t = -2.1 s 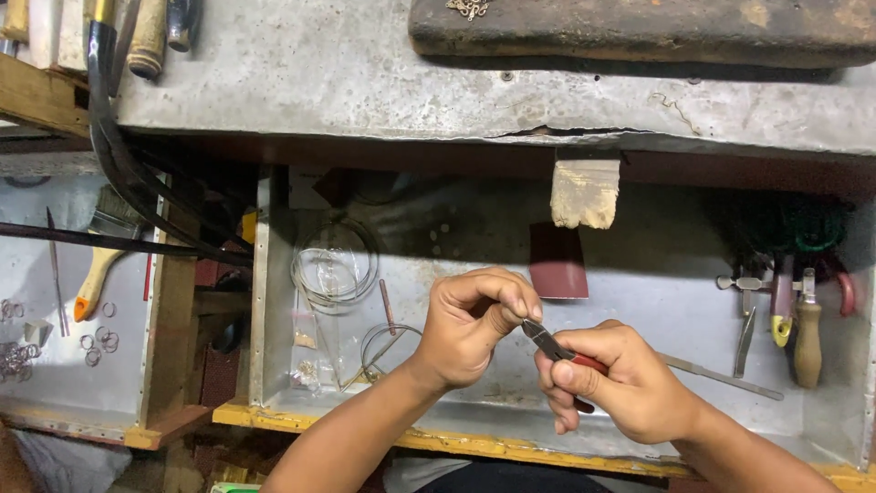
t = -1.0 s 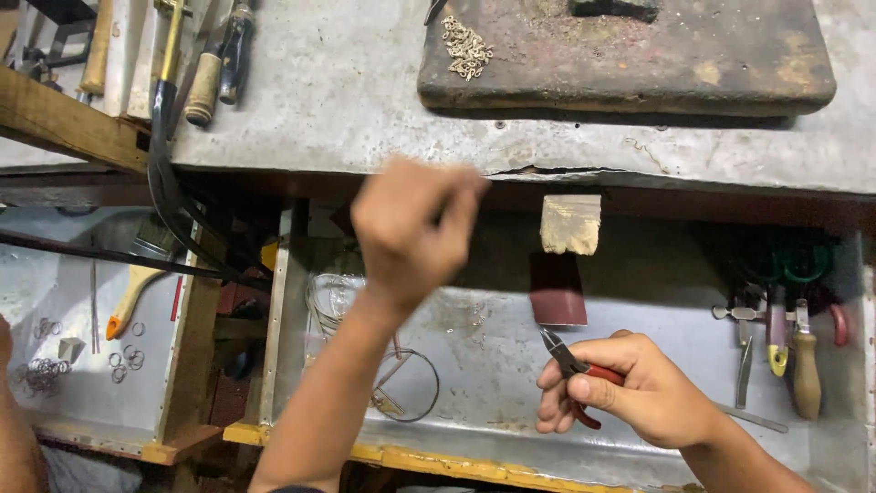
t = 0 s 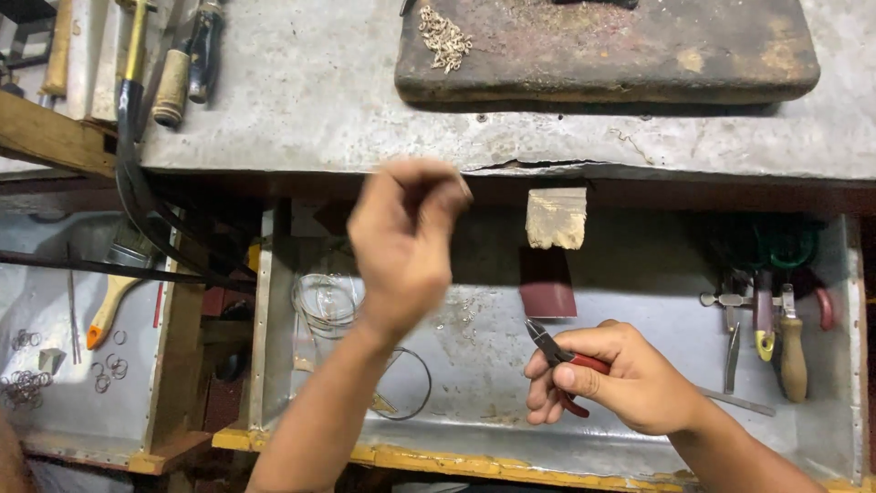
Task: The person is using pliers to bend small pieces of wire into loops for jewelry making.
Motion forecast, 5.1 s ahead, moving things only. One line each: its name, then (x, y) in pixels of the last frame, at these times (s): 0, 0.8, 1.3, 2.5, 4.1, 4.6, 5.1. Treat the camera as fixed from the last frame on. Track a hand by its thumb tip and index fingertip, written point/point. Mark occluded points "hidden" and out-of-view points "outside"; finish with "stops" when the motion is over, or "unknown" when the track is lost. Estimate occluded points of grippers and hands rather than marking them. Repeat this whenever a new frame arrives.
red-handled pliers: (556, 355) (537, 349) (539, 348) (538, 350) (639, 492) (577, 307) (570, 306)
small wire loop piece: hidden (501, 297) (505, 309) (505, 322) hidden hidden hidden
left hand: (448, 184)/(457, 176) (493, 286)/(498, 284) (503, 307)/(506, 302) (502, 309)/(507, 317) (442, 48)/(441, 52) (421, 53)/(422, 64) (420, 36)/(417, 44)
right hand: (553, 374)/(528, 377) (533, 368)/(514, 373) (535, 367)/(515, 370) (531, 368)/(539, 392) outside (557, 340)/(553, 325) (557, 334)/(547, 325)

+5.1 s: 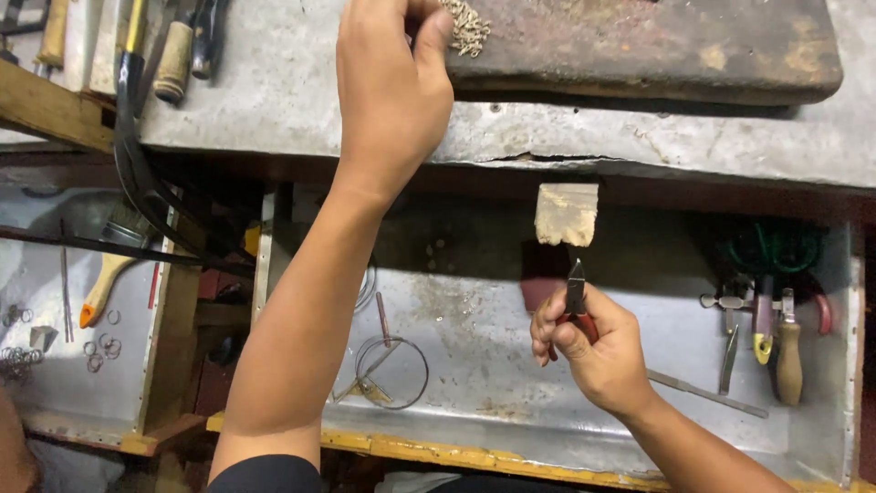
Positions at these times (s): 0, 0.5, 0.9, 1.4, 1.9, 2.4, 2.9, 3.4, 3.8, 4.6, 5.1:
red-handled pliers: (575, 304) (545, 312) (520, 332) (525, 340) (526, 341) (527, 341) (528, 341) (530, 339) (529, 338) (557, 317) (552, 317)
small wire loop piece: hidden hidden (495, 286) (496, 301) (495, 300) (497, 305) (496, 302) (497, 303) (495, 303) hidden hidden
left hand: (437, 22)/(434, 30) (475, 220)/(486, 218) (487, 276)/(487, 272) (489, 290)/(499, 293) (493, 289)/(503, 294) (495, 291)/(505, 301) (496, 289)/(505, 297) (497, 289)/(507, 299) (499, 288)/(509, 303) (462, 239)/(473, 238) (433, 31)/(441, 39)
right hand: (560, 333)/(550, 322) (534, 331)/(522, 329) (518, 348)/(494, 346) (521, 353)/(499, 355) (519, 354)/(506, 361) (518, 352)/(519, 375) (525, 358)/(505, 357) (523, 354)/(508, 359) (519, 352)/(516, 370) (552, 333)/(531, 328) (547, 335)/(520, 311)

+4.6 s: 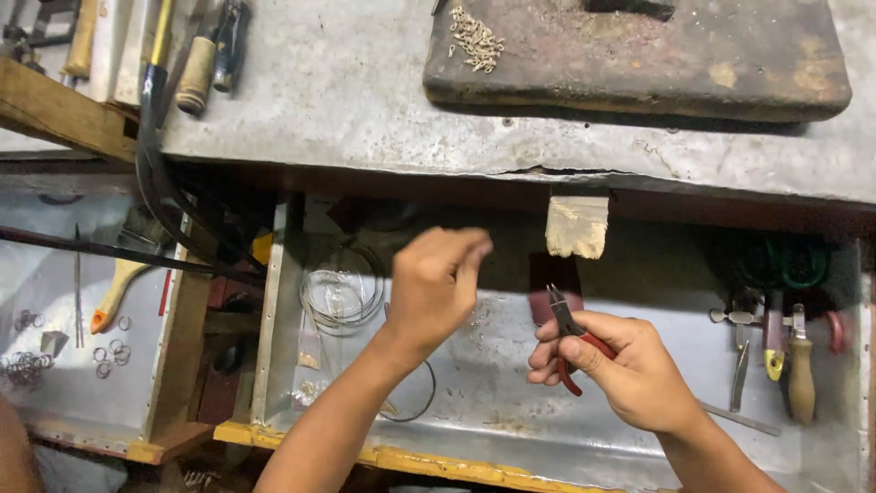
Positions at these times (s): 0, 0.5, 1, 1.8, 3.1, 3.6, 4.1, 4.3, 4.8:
red-handled pliers: (568, 327) (563, 327) (564, 332) (536, 349) (561, 345) (564, 340) stops
left hand: (473, 249)/(485, 248) (450, 47)/(457, 54) (466, 171)/(491, 166) (503, 302)/(511, 302) (506, 298)/(513, 302) (455, 168)/(465, 178) (436, 13)/(458, 18) (436, 18)/(448, 26) (454, 25)/(460, 13)
right hand: (564, 343)/(542, 338) (559, 345)/(530, 321) (560, 349)/(530, 329) (533, 363)/(510, 363) (554, 362)/(530, 360) (563, 357)/(539, 359) stops

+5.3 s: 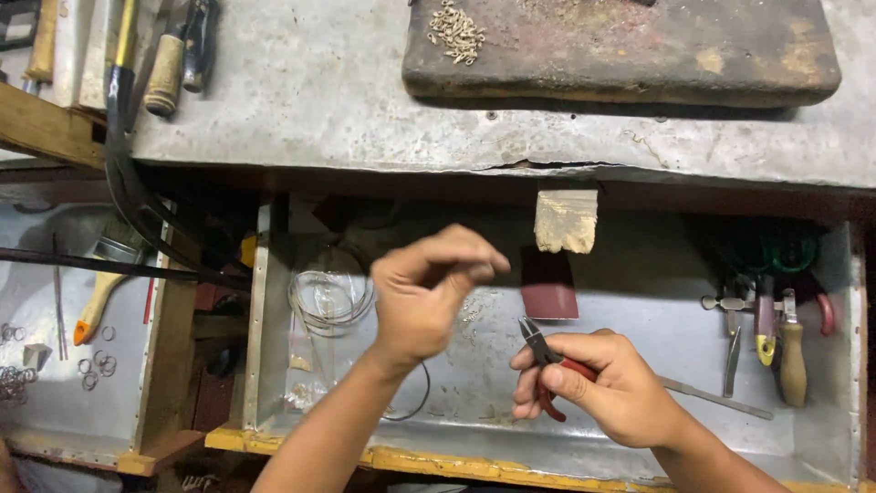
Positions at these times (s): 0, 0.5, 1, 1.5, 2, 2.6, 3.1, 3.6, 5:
red-handled pliers: (545, 356) (536, 353) (537, 354) (537, 350) (535, 353) (536, 349) (539, 351) (564, 334) (541, 353)
left hand: (490, 267)/(490, 255) (502, 308)/(511, 308) (503, 308)/(510, 311) (502, 306)/(509, 313) (502, 307)/(511, 310) (505, 302)/(509, 311) (503, 299)/(509, 304) (468, 280)/(475, 283) (499, 302)/(505, 305)
right hand: (543, 372)/(516, 369) (535, 369)/(510, 369) (536, 369)/(511, 371) (529, 364)/(531, 387) (533, 369)/(512, 370) (529, 362)/(528, 383) (536, 367)/(513, 363) (561, 352)/(538, 352) (538, 366)/(516, 368)

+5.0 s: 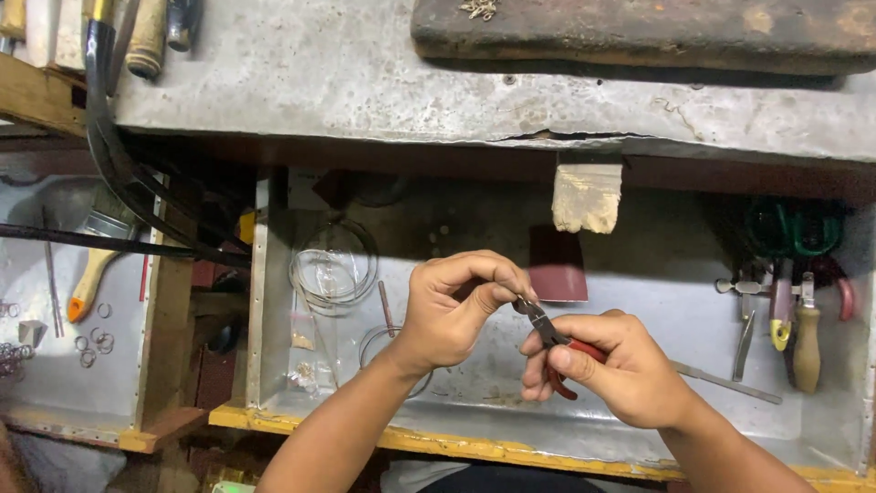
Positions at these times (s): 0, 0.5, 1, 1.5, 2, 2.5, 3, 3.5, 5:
red-handled pliers: (553, 338) (551, 339) (551, 331) (571, 328) (584, 317) (577, 317) (577, 319) (568, 336) (544, 336)
left hand: (512, 285)/(518, 289) (515, 292)/(519, 295) (512, 281)/(523, 299) (510, 277)/(521, 292) (457, 287)/(472, 284) outside outside (528, 233)/(535, 238) (508, 297)/(514, 298)
right hand: (549, 352)/(526, 353) (548, 354)/(523, 356) (543, 347)/(541, 368) (566, 344)/(540, 343) (582, 333)/(556, 332) (577, 336)/(550, 332) (578, 337)/(551, 334) (568, 353)/(541, 349) (538, 351)/(521, 356)

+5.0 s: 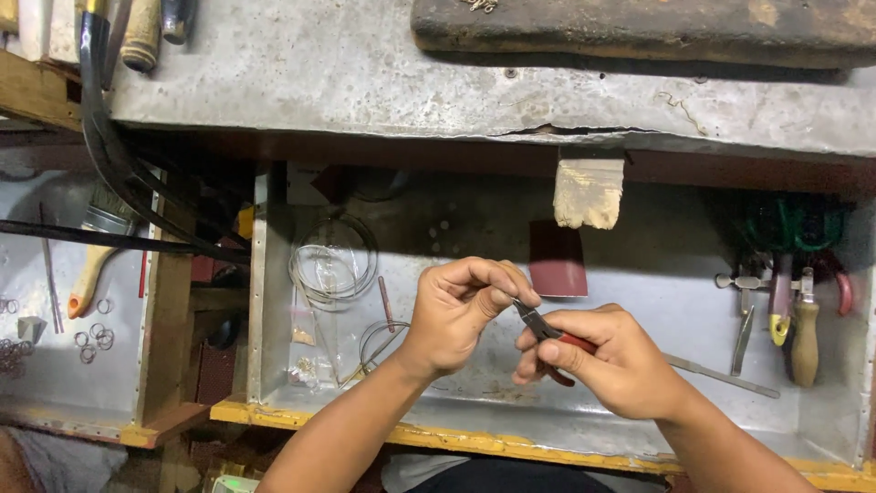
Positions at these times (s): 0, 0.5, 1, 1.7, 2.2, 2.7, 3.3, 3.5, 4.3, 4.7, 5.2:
red-handled pliers: (545, 333) (547, 340) (565, 336) (569, 336) (571, 325) (551, 333) (554, 328) (554, 330) stops
small wire loop piece: hidden hidden hidden hidden hidden (512, 269) (527, 286) (526, 291) (528, 295) (522, 302) (519, 304)
left hand: (509, 294)/(515, 295) (511, 300)/(515, 303) (472, 278)/(484, 284) outside (445, 10)/(450, 24) (508, 265)/(508, 260) (526, 284)/(525, 271) (521, 284)/(524, 280) (522, 291)/(531, 279) (518, 291)/(526, 295) (514, 284)/(520, 301)
right hand: (538, 348)/(522, 353) (538, 357)/(537, 376) (565, 352)/(540, 354) (567, 354)/(543, 356) (571, 344)/(546, 345) (548, 349)/(525, 349) (553, 345)/(529, 346) (554, 348)/(529, 348) (556, 349)/(532, 352) (553, 354)/(529, 357) (549, 352)/(534, 362)

